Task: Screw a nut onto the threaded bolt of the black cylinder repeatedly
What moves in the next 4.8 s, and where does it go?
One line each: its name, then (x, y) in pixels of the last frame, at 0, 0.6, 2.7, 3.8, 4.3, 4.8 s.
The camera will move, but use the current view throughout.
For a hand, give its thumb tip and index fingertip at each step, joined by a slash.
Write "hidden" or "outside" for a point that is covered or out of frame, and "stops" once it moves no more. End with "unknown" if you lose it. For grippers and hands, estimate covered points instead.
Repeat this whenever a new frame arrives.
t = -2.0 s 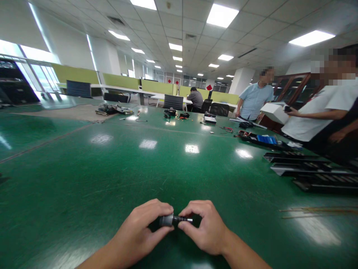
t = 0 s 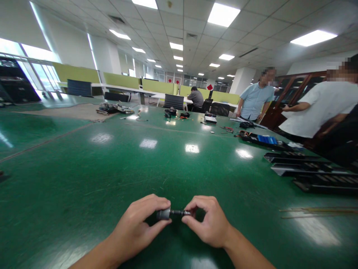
black and silver cylinder with threaded shaft: (167, 214) (165, 212) (179, 226) hidden hidden hidden
left hand: (165, 218)/(170, 207) (165, 217)/(169, 205) (176, 227)/(179, 221) unknown
right hand: (185, 218)/(186, 218) (188, 216)/(189, 215) (184, 227)/(177, 231) (181, 236)/(174, 223) (181, 238)/(174, 223) (188, 216)/(183, 203)

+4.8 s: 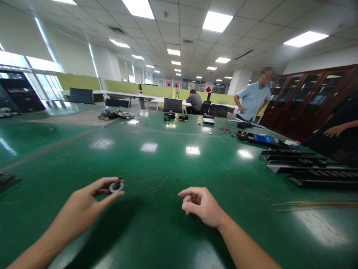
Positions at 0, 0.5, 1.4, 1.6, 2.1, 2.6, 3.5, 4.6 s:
right hand: (182, 207)/(178, 197) (179, 232)/(175, 208) (174, 225)/(172, 221) (174, 225)/(173, 221) (174, 225)/(173, 221) (175, 225)/(174, 221) (176, 224)/(176, 219) (181, 216)/(181, 214)

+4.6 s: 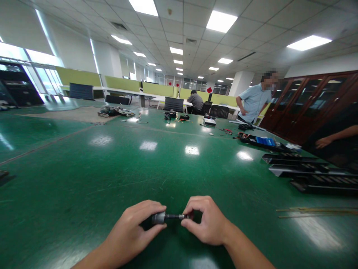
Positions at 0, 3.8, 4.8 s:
black and silver cylinder with threaded shaft: hidden (112, 188) (161, 216)
left hand: (161, 223)/(165, 209) (121, 196)/(120, 181) (164, 226)/(168, 209)
right hand: (184, 223)/(184, 220) (187, 202)/(184, 198) unknown

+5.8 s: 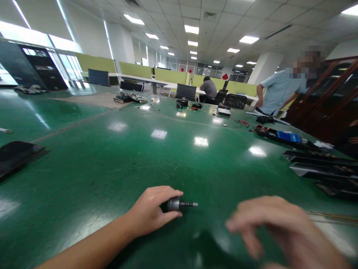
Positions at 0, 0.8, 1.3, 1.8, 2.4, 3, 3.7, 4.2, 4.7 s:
left hand: (179, 215)/(183, 196) (179, 216)/(184, 204) (179, 217)/(183, 206) (178, 217)/(182, 206) (178, 217)/(182, 205) (178, 215)/(181, 204) (176, 212)/(180, 201) (176, 210)/(179, 200) (175, 208)/(179, 198)

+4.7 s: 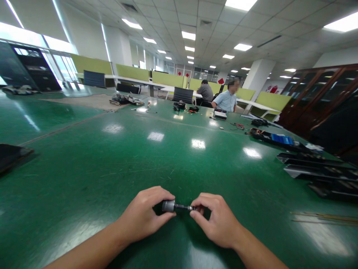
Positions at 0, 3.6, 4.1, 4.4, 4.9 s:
black and silver cylinder with threaded shaft: hidden hidden hidden (113, 173) (177, 204)

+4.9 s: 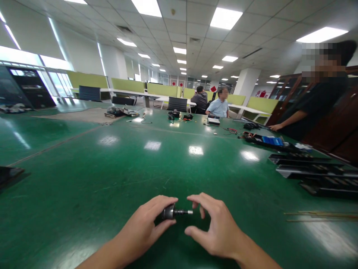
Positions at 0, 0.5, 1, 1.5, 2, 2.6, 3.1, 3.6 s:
black and silver cylinder with threaded shaft: (171, 212) (172, 221) (173, 222) (172, 222) (172, 222) (171, 221) (170, 218) (170, 217)
left hand: (171, 221)/(178, 202) (172, 229)/(178, 216) (174, 230)/(178, 217) (173, 230)/(178, 216) (172, 230)/(177, 216) (171, 226)/(177, 213) (170, 225)/(176, 212) (170, 224)/(175, 211)
right hand: (188, 229)/(188, 201) (183, 237)/(182, 224) (183, 230)/(182, 226) (183, 227)/(182, 226) (184, 228)/(183, 227) (186, 227)/(184, 225) (186, 225)/(186, 224) (185, 224)/(187, 223)

